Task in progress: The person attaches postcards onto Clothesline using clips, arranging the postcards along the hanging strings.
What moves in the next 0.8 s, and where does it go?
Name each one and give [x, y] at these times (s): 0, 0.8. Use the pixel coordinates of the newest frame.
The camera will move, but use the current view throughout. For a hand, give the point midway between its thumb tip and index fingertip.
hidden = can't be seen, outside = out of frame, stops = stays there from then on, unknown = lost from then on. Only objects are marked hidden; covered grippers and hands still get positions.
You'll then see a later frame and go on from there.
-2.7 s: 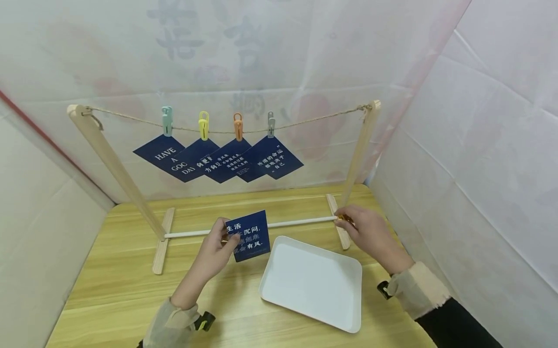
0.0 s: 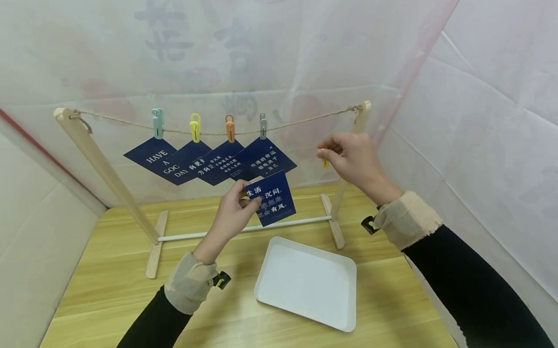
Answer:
dark blue postcard with white Chinese text: [271, 198] [283, 185]
small yellow-orange clip: [325, 159] [323, 135]
left hand: [260, 196] [273, 185]
right hand: [322, 150] [321, 124]

